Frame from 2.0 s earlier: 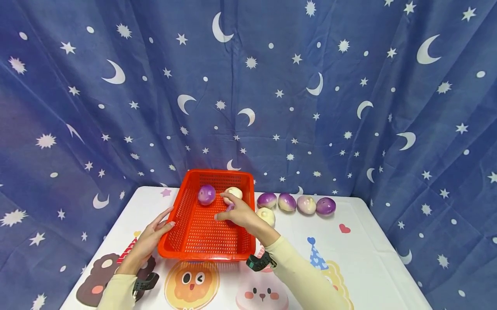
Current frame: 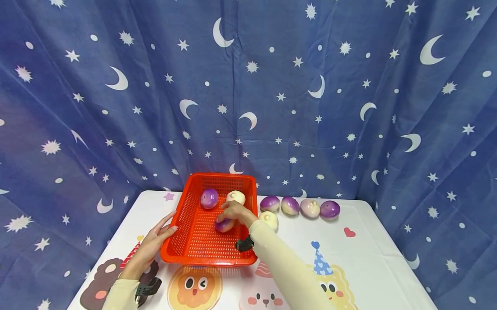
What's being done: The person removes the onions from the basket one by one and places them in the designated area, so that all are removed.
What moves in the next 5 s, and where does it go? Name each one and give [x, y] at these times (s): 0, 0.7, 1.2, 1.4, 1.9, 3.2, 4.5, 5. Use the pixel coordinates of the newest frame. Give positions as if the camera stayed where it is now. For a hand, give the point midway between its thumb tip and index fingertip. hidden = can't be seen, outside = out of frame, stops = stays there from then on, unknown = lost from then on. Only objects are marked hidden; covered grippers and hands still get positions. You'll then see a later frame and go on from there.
purple onion: [225, 223] [222, 228] [217, 220] [217, 216] [221, 215] [250, 221] [279, 225] [289, 225]
right hand: [219, 216] [215, 222] [210, 214] [210, 211] [215, 209] [248, 213] [278, 215] [288, 216]

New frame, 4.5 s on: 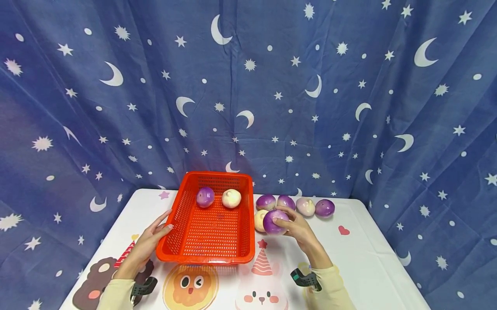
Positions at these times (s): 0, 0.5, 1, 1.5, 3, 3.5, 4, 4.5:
purple onion: [276, 223] [285, 223] [289, 224] [289, 223] stops
right hand: [274, 214] [284, 215] [288, 215] [289, 215] [301, 211] [298, 208] [293, 205] [279, 202]

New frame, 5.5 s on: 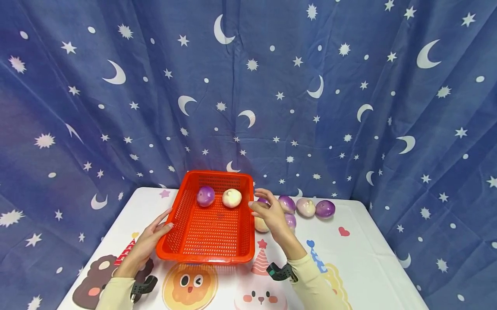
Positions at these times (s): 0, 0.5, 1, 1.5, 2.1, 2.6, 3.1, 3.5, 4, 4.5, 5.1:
white onion with purple tint: [231, 198] [231, 198] [231, 198] [231, 198] [231, 198] [231, 198] [231, 198] [231, 198] [226, 205] [223, 209] [221, 203]
right hand: [251, 198] [240, 197] [231, 196] [223, 193] [223, 188] [224, 190] [226, 190] [225, 193] [222, 201] [220, 205] [218, 199]

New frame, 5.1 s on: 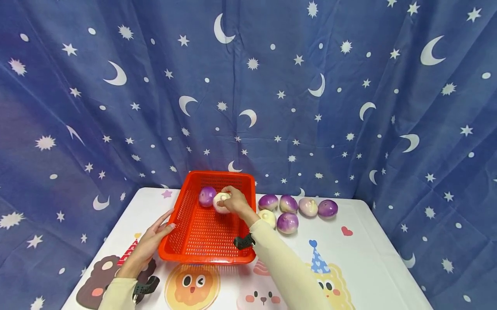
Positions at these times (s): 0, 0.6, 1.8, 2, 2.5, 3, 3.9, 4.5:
white onion with purple tint: [223, 203] [222, 202] [238, 205] [244, 206] [257, 208] [269, 212] [292, 217] [307, 220]
right hand: [219, 200] [218, 197] [236, 200] [243, 200] [256, 204] [267, 208] [291, 209] [306, 214]

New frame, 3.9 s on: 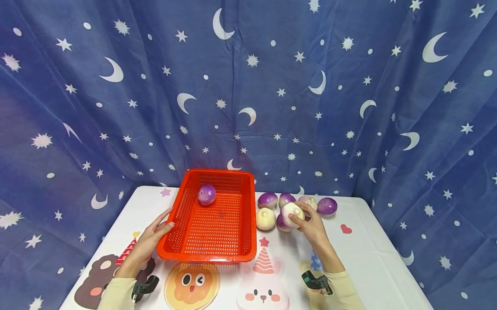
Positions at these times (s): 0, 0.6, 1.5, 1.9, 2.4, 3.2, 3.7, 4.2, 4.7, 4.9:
white onion with purple tint: [292, 215] [307, 219] [312, 222] stops
right hand: [291, 208] [306, 212] [311, 217] [310, 219] [313, 218] [318, 199] [308, 194] [290, 194] [273, 197] [266, 197]

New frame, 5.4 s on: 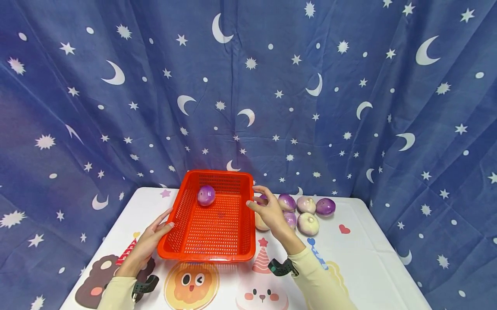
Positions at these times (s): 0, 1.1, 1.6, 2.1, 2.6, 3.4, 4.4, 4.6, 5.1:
purple onion: [206, 195] [206, 195] [206, 195] [206, 195] [206, 195] [202, 196] [197, 206] [197, 204] [195, 196]
right hand: [249, 195] [218, 186] [214, 190] [209, 192] [209, 192] [202, 195] [196, 203] [196, 200] [195, 193]

